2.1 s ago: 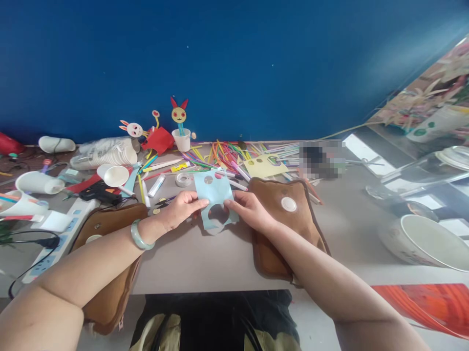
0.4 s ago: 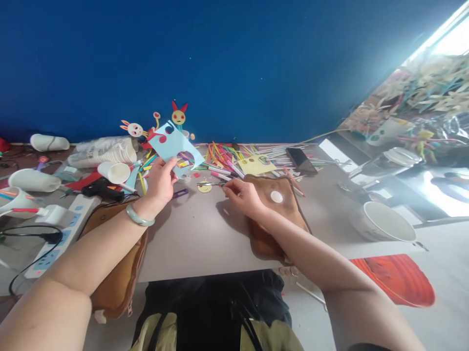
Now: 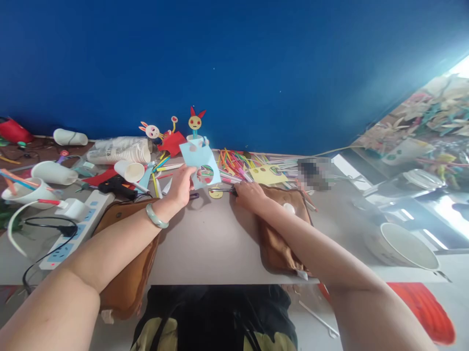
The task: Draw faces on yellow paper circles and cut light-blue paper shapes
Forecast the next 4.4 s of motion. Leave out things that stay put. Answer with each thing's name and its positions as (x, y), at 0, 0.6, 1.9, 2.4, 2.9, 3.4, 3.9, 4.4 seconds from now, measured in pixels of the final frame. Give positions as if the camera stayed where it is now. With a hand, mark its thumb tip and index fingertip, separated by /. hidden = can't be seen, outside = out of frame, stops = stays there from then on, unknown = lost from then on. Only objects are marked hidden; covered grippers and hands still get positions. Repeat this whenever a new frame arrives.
light-blue paper sheet: (200, 161) (205, 161) (211, 173) (212, 174) (212, 174) (213, 174) (211, 175) (216, 179)
black-handled scissors: (229, 191) (232, 193) (226, 200) stops
left hand: (197, 168)/(193, 172) (208, 175)/(203, 180) (216, 180)/(214, 184) (218, 183)/(217, 187) unknown
right hand: (238, 194)/(236, 190) (240, 198)/(239, 195) (216, 208)/(225, 213) (219, 202)/(227, 213) stops

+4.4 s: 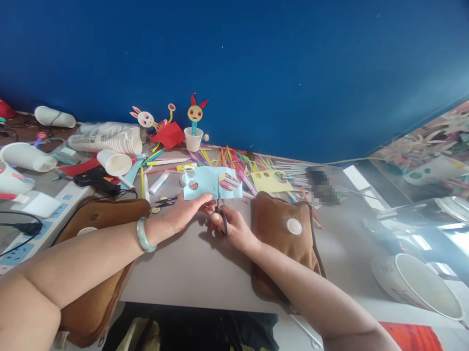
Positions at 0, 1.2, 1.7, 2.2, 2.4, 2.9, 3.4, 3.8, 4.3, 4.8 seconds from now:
light-blue paper sheet: (210, 182) (211, 187) (207, 187) (206, 185) (206, 184) (218, 193) (217, 195) (217, 187) (194, 162) (199, 170)
black-handled scissors: (220, 207) (224, 203) (224, 202) (226, 199) (242, 195) (249, 196) (247, 197) (247, 197) (220, 207) (219, 209)
right hand: (210, 212)/(217, 224) (216, 208)/(216, 219) (215, 206)/(218, 223) (217, 203)/(221, 222) (229, 197)/(229, 211) (227, 204)/(234, 201) (227, 204)/(232, 200) (226, 203)/(234, 203) (209, 221)/(224, 221) (208, 222)/(223, 226)

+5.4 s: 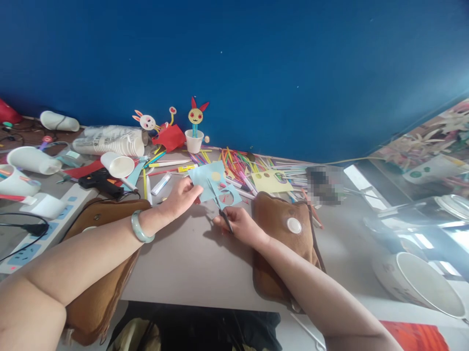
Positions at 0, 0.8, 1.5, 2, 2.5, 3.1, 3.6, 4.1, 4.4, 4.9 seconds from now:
light-blue paper sheet: (207, 180) (212, 192) (212, 193) (211, 196) (216, 211) (218, 197) (215, 185) (219, 202) (220, 201) (203, 170)
black-handled scissors: (221, 207) (222, 205) (222, 206) (226, 202) (242, 201) (242, 200) (239, 197) (255, 194) (255, 194) (224, 205)
left hand: (203, 188)/(198, 196) (211, 200)/(207, 205) (212, 200)/(209, 205) (211, 200)/(208, 207) (213, 218)/(215, 220) (213, 196)/(209, 199) (206, 184)/(207, 181) (209, 181)/(215, 188) (222, 207)/(220, 203) (203, 177)/(200, 185)
right hand: (210, 219)/(224, 227) (212, 214)/(222, 227) (212, 214)/(225, 228) (215, 209)/(226, 223) (222, 210)/(230, 206) (222, 208)/(230, 208) (221, 207)/(231, 206) (232, 201)/(242, 200) (233, 200)/(242, 200) (214, 214)/(222, 218)

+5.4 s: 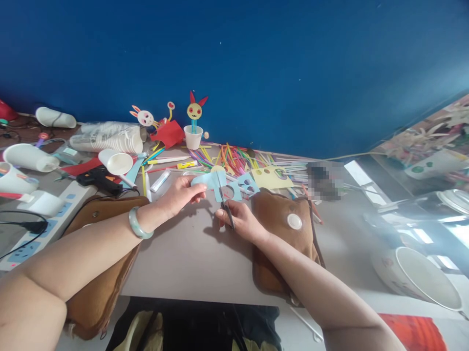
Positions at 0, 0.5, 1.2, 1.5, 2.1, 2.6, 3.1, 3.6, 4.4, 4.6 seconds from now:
light-blue paper sheet: (207, 180) (207, 181) (207, 181) (207, 181) (205, 180) (207, 183) (207, 183) (206, 184) (214, 206) (214, 200)
black-handled scissors: (224, 202) (223, 201) (223, 200) (223, 199) (223, 202) (223, 203) (223, 202) (223, 202) (245, 195) (244, 196)
left hand: (207, 186)/(203, 194) (208, 186)/(203, 195) (210, 187)/(206, 193) (210, 186)/(206, 191) (207, 183)/(211, 189) (210, 187)/(211, 194) (211, 187)/(211, 194) (210, 187)/(210, 194) (217, 214)/(209, 217) (217, 204)/(209, 212)
right hand: (213, 210)/(223, 218) (213, 207)/(226, 220) (212, 206)/(228, 221) (213, 205)/(228, 221) (214, 211)/(222, 218) (214, 209)/(224, 221) (213, 209)/(225, 222) (212, 210)/(227, 222) (224, 203)/(233, 198) (224, 205)/(232, 200)

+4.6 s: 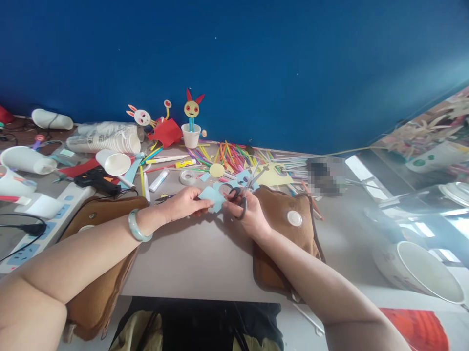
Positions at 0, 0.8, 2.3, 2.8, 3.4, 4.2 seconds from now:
light-blue paper sheet: (213, 198) (213, 204) (204, 183) (204, 183) (204, 183) (212, 198)
black-handled scissors: (243, 193) (242, 194) (220, 204) (220, 203) (220, 201) (239, 196)
left hand: (216, 203)/(208, 210) (211, 207)/(205, 210) (208, 186)/(205, 190) (208, 185)/(206, 187) (208, 184)/(205, 185) (215, 204)/(212, 200)
right hand: (223, 203)/(231, 197) (222, 204)/(229, 199) (211, 212)/(219, 220) (212, 209)/(222, 221) (210, 208)/(223, 222) (219, 207)/(228, 201)

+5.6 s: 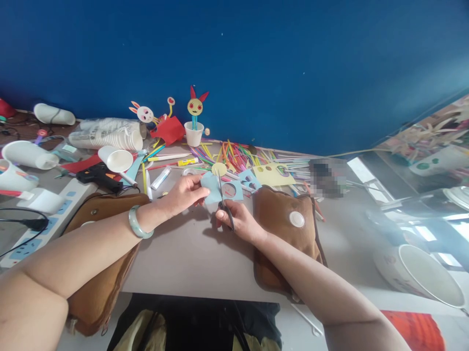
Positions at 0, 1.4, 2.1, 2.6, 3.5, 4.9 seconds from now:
light-blue paper sheet: (211, 190) (212, 187) (220, 197) (223, 195) (220, 200) (222, 206)
black-handled scissors: (223, 203) (231, 199) (244, 195) (242, 196) (246, 194) (246, 195)
left hand: (211, 192)/(208, 194) (212, 190)/(211, 190) (218, 202)/(213, 199) (224, 208)/(224, 206) (223, 202)/(214, 213) (225, 216)/(218, 225)
right hand: (214, 210)/(220, 219) (220, 204)/(225, 208) (224, 202)/(232, 200) stops

